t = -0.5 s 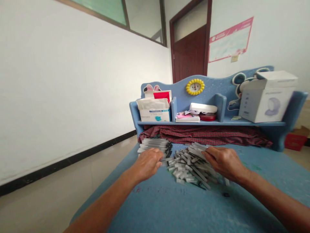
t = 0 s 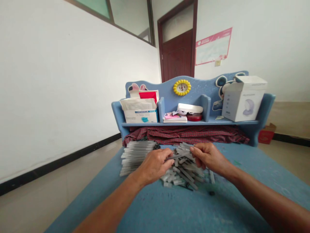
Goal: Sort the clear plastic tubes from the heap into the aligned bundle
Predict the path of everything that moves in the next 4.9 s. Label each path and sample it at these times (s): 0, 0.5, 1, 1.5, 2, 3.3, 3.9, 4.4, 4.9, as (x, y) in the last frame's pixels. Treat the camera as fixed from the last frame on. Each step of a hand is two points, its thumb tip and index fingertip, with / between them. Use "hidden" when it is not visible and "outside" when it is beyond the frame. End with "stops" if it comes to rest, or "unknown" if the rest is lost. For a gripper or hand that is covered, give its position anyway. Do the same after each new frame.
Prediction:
clear plastic tube: (178, 155) (178, 157) (178, 157) (179, 157) (179, 157) (173, 154) (162, 151) (172, 157) (177, 167)
left hand: (172, 162)/(172, 161) (166, 161)/(167, 164) (168, 163)/(168, 165) (168, 162)/(167, 165) (169, 162)/(168, 165) (164, 159)/(162, 162) (155, 155)/(152, 160) (165, 161)/(163, 166) (174, 169)/(173, 177)
right hand: (190, 149)/(196, 160) (190, 153)/(195, 160) (191, 153)/(195, 159) (190, 154)/(191, 153) (191, 148)/(195, 160) (196, 145)/(200, 143) (197, 151)/(195, 151) (195, 151)/(195, 147) (184, 169)/(187, 171)

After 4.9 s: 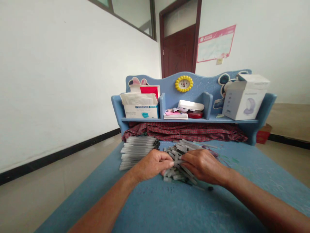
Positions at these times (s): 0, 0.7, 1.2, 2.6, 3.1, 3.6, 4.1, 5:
clear plastic tube: (177, 162) (195, 229) (144, 180) (139, 168) hidden hidden hidden hidden
left hand: (174, 164)/(173, 172) outside (152, 184)/(139, 197) (135, 174)/(135, 176) (156, 166)/(155, 170) (167, 158)/(167, 159) (162, 154)/(159, 162) (162, 155)/(161, 163)
right hand: (184, 164)/(186, 167) outside (225, 173)/(229, 175) (191, 150)/(198, 153) (179, 151)/(187, 161) (187, 141)/(194, 153) (186, 147)/(190, 154) (186, 145)/(192, 155)

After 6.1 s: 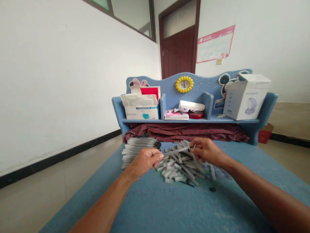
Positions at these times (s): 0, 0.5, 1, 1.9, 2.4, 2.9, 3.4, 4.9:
clear plastic tube: (175, 151) (176, 153) (161, 148) (177, 158) (175, 164) (132, 168) (167, 154) (149, 161)
left hand: (164, 155)/(160, 163) (165, 157)/(162, 165) (153, 152)/(146, 159) (167, 162)/(162, 170) (169, 165)/(159, 178) (138, 178)/(126, 199) (167, 160)/(166, 159) (142, 169)/(143, 173)
right hand: (190, 151)/(191, 150) (190, 149)/(193, 157) (198, 139)/(201, 145) (185, 159)/(184, 151) (185, 167)/(193, 171) (234, 168)/(244, 177) (197, 149)/(203, 153) (198, 144)/(203, 151)

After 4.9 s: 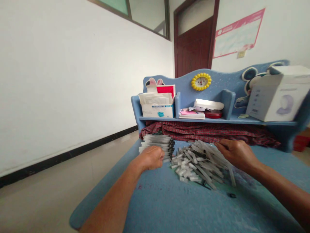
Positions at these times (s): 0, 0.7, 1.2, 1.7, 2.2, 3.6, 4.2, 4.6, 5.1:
clear plastic tube: hidden (193, 165) (194, 160) (195, 150) (195, 149) (194, 153) (191, 148) (194, 154) (194, 153)
left hand: (157, 163)/(158, 166) (186, 172)/(187, 175) (187, 172)/(187, 169) (182, 155)/(182, 160) (181, 154)/(180, 160) (183, 156)/(179, 163) (181, 152)/(178, 159) (184, 157)/(179, 165) (183, 155)/(178, 163)
right hand: (216, 144)/(221, 152) (195, 159)/(209, 172) (201, 150)/(213, 162) (208, 141)/(217, 154) (209, 142)/(212, 154) (208, 151)/(212, 155) (209, 153)/(206, 153) (207, 146)/(214, 157) (205, 148)/(214, 159)

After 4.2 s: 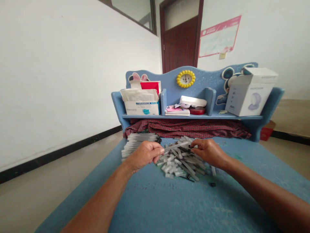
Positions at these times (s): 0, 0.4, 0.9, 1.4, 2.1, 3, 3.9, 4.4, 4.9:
clear plastic tube: (176, 146) (178, 151) (178, 150) (152, 140) (174, 150) (145, 147) (169, 150) (146, 158) hidden
left hand: (165, 151)/(163, 158) (168, 155)/(163, 164) (167, 154)/(163, 162) (145, 144)/(140, 151) (164, 154)/(160, 161) (147, 145)/(139, 157) (171, 151)/(167, 153) (142, 167)/(145, 169) (148, 163)/(147, 166)
right hand: (193, 150)/(190, 150) (190, 143)/(197, 153) (189, 145)/(197, 155) (203, 132)/(210, 141) (193, 147)/(199, 152) (218, 141)/(226, 151) (195, 140)/(202, 147) (194, 142)/(199, 149) (191, 144)/(195, 151)

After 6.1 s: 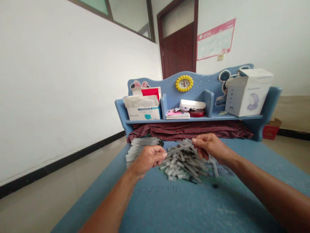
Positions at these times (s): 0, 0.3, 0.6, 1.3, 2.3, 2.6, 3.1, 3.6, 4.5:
clear plastic tube: (179, 149) (177, 149) (177, 149) (177, 150) (177, 150) (178, 149) (177, 152) (177, 149) (160, 145)
left hand: (167, 155)/(165, 160) (165, 154)/(162, 157) (165, 154)/(163, 158) (165, 154)/(162, 159) (165, 154)/(163, 159) (165, 154)/(163, 159) (165, 155)/(163, 160) (165, 153)/(162, 159) (150, 150)/(145, 155)
right hand: (191, 140)/(197, 149) (190, 143)/(196, 151) (190, 140)/(196, 151) (190, 142)/(198, 151) (190, 141)/(193, 149) (190, 146)/(191, 146) (191, 147)/(195, 148) (192, 149)/(191, 148) (200, 133)/(205, 140)

